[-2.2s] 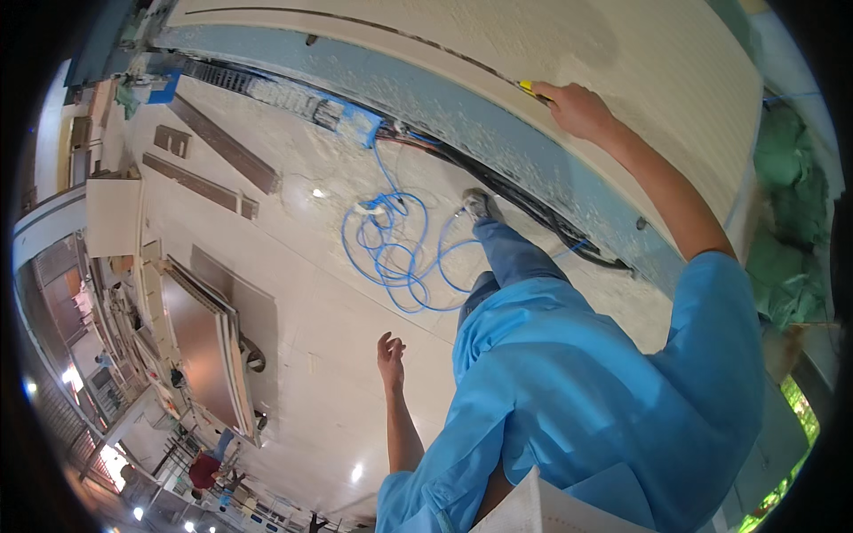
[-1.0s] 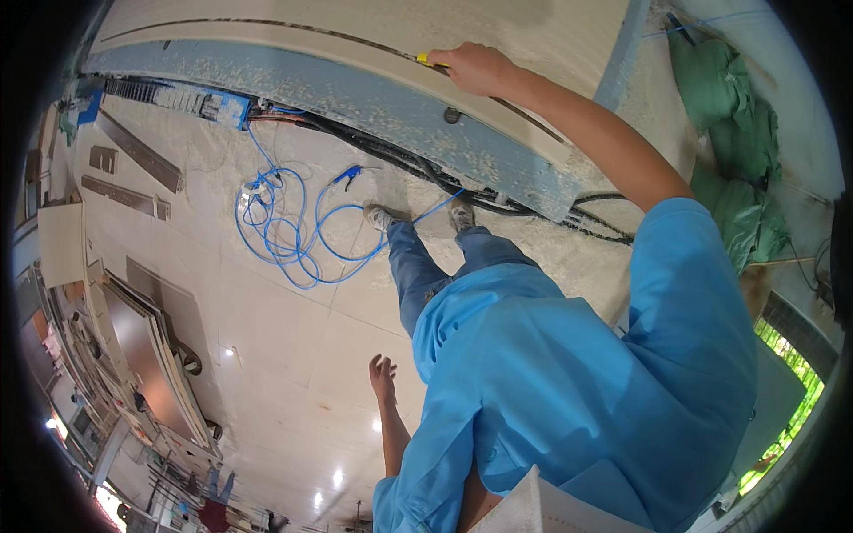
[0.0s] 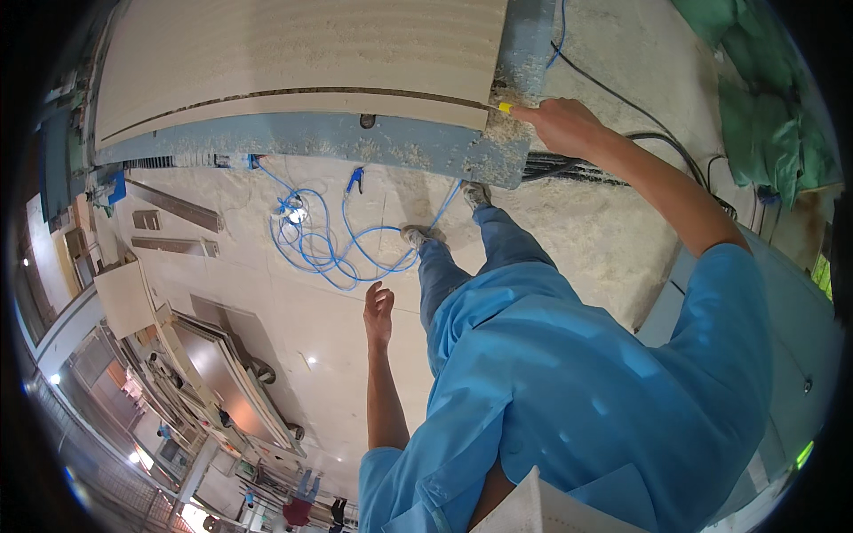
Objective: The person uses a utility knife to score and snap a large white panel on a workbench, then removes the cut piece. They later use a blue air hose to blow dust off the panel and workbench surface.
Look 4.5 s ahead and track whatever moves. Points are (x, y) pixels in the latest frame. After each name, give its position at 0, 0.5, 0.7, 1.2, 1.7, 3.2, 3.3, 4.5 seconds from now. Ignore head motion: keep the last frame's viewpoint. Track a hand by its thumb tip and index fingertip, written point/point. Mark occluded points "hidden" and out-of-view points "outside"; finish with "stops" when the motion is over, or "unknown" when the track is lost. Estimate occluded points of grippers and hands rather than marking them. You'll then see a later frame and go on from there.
yellow utility knife: (507, 108) (508, 113) (462, 117) (464, 145) (463, 150) (367, 111) (351, 112) (121, 133)
L-shaped white panel offcut: (207, 112) (207, 112) (207, 112) (178, 122) (174, 123) (215, 96) (214, 97) (153, 131)
left hand: (389, 294)/(380, 284) (399, 240)/(393, 227) (398, 190)/(398, 182) (368, 165)/(379, 163) (341, 140)/(362, 137) (317, 224)/(327, 222) (312, 231)/(321, 229) (149, 228)/(156, 227)
right hand: (546, 125)/(518, 112) (521, 133)/(525, 106) (472, 126)/(478, 98) (474, 150)/(478, 125) (473, 156)/(476, 132) (382, 126)/(384, 108) (358, 124)/(362, 108) (121, 140)/(126, 132)

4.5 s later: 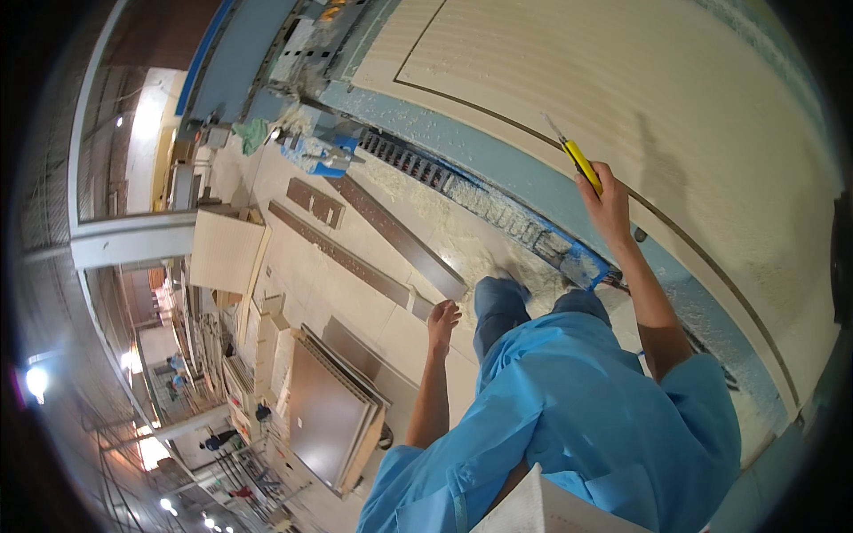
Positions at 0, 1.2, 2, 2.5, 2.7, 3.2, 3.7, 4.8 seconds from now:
yellow utility knife: (580, 161) (467, 120) (422, 88) (416, 85) (416, 86) (418, 87) (464, 104) (586, 191)
left hand: (450, 302)/(451, 299) (401, 64)/(384, 55) (400, 62)/(382, 56) (399, 61)/(381, 55) (400, 62)/(382, 55) (400, 62)/(382, 55) (398, 63)/(381, 56) (472, 131)/(480, 112)
right hand: (580, 178)/(588, 169) (472, 131)/(474, 114) (429, 97)/(431, 87) (427, 92)/(424, 83) (426, 93)/(424, 82) (431, 96)/(428, 82) (480, 116)/(479, 103) (581, 201)/(591, 196)

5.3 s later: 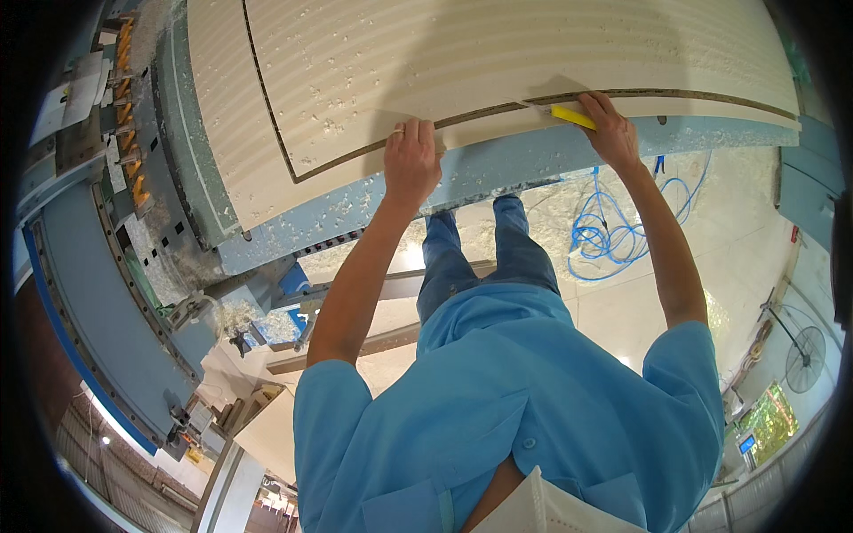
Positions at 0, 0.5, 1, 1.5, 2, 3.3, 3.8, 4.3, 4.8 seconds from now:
yellow utility knife: (569, 116) (570, 114) (581, 116) (594, 115) (447, 82) (269, 5) outside hidden hidden
L-shaped white panel offcut: (460, 135) (461, 142) (392, 167) (394, 167) (356, 166) stops
left hand: (439, 153)/(432, 131) (440, 155)/(432, 131) (444, 156)/(435, 130) (443, 152)/(435, 130) (248, 148)/(225, 154) (225, 140)/(243, 156) (225, 145)/(243, 165) stops
right hand: (582, 123)/(583, 97) (582, 125)/(586, 99) (590, 125)/(590, 99) (605, 123)/(601, 102) (447, 111)/(464, 115) (273, 19)/outside outside outside outside

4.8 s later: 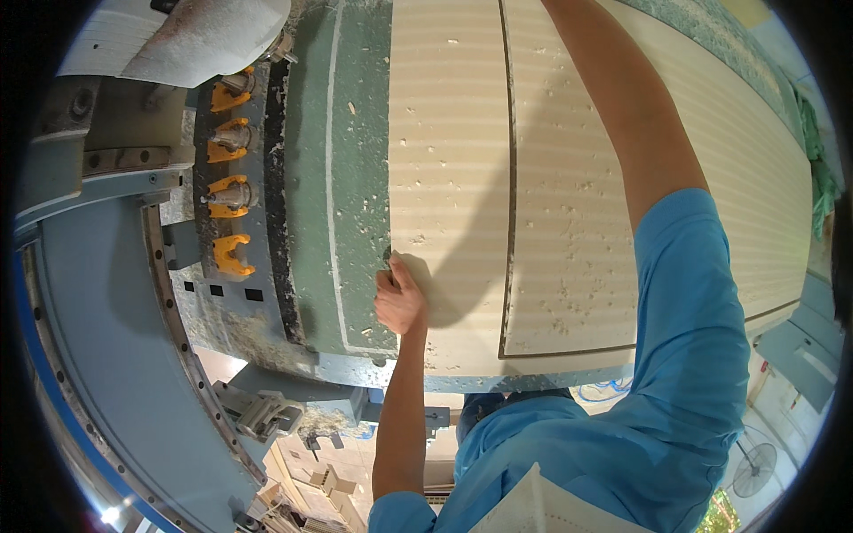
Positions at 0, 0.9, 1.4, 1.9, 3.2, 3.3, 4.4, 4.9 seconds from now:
left hand: (395, 255)/(399, 283) (398, 252)/(398, 278) (398, 251)/(398, 276) (399, 251)/(399, 277) (398, 249)/(398, 273) (398, 250)/(398, 274) (398, 243)/(394, 260) (399, 238)/(394, 254)
right hand: outside outside outside (528, 1)/outside (533, 34)/(528, 30) (533, 36)/(527, 32) (534, 104)/(535, 101) (569, 191)/(573, 169)

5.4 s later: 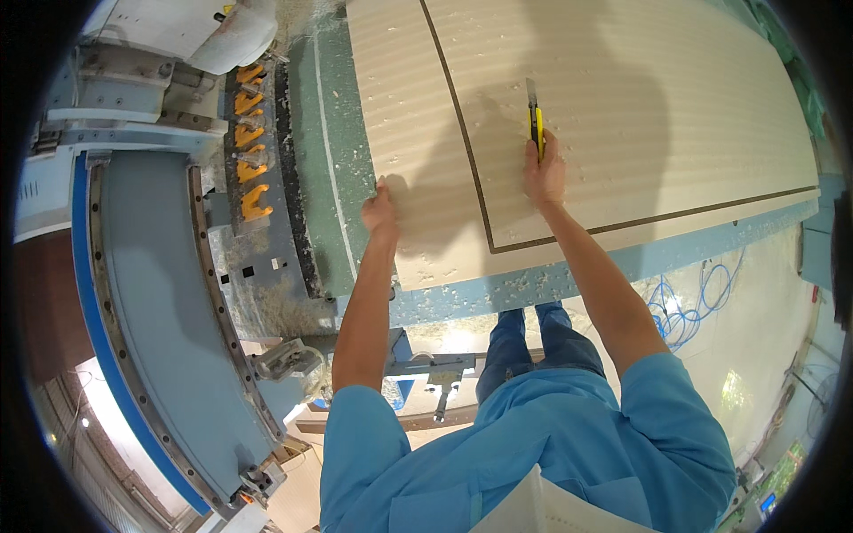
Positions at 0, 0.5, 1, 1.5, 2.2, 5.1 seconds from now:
yellow utility knife: (537, 124) (532, 123) (590, 62) (757, 278) (780, 277) hidden
L-shaped white panel offcut: (544, 255) (546, 267) (564, 295) (570, 305) (608, 381) (677, 389)
left hand: (380, 178)/(388, 198) (370, 185)/(374, 207) (386, 229)/(389, 247) (379, 241)/(387, 256) (419, 391)/(426, 394) (584, 468)/(591, 456)
right hand: (532, 142)/(544, 130) (528, 141)/(535, 139) (574, 66)/(584, 66) (743, 267)/(737, 276) (772, 266)/(766, 258) unknown

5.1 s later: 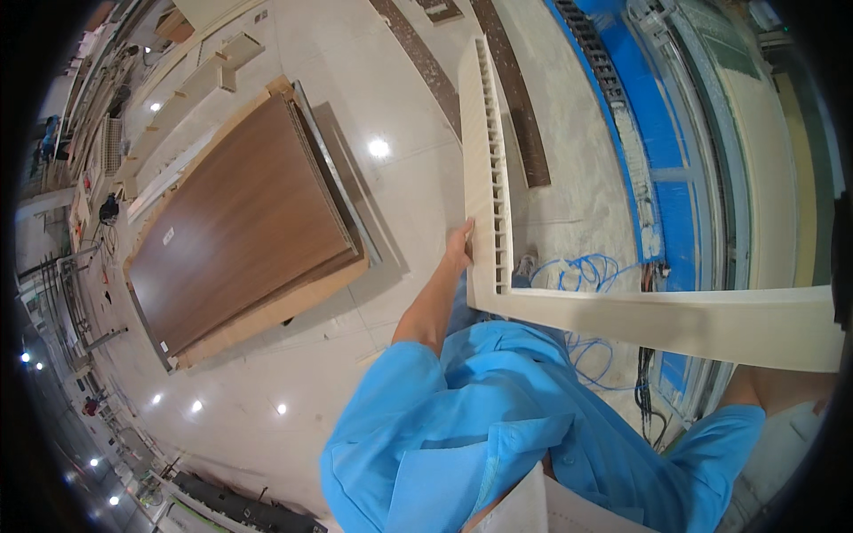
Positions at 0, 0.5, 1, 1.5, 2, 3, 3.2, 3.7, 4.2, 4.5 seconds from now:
yellow utility knife: hidden hidden hidden hidden outside outside outside outside outside (476, 59)
L-shaped white panel offcut: (586, 313) (552, 216) (409, 105) (342, 30) (340, 36) outside outside stops
left hand: (469, 216)/(483, 224) (394, 176)/(404, 179) (286, 88)/(304, 88) (230, 62)/(243, 65) (194, 44)/(203, 50) outside outside outside outside outside

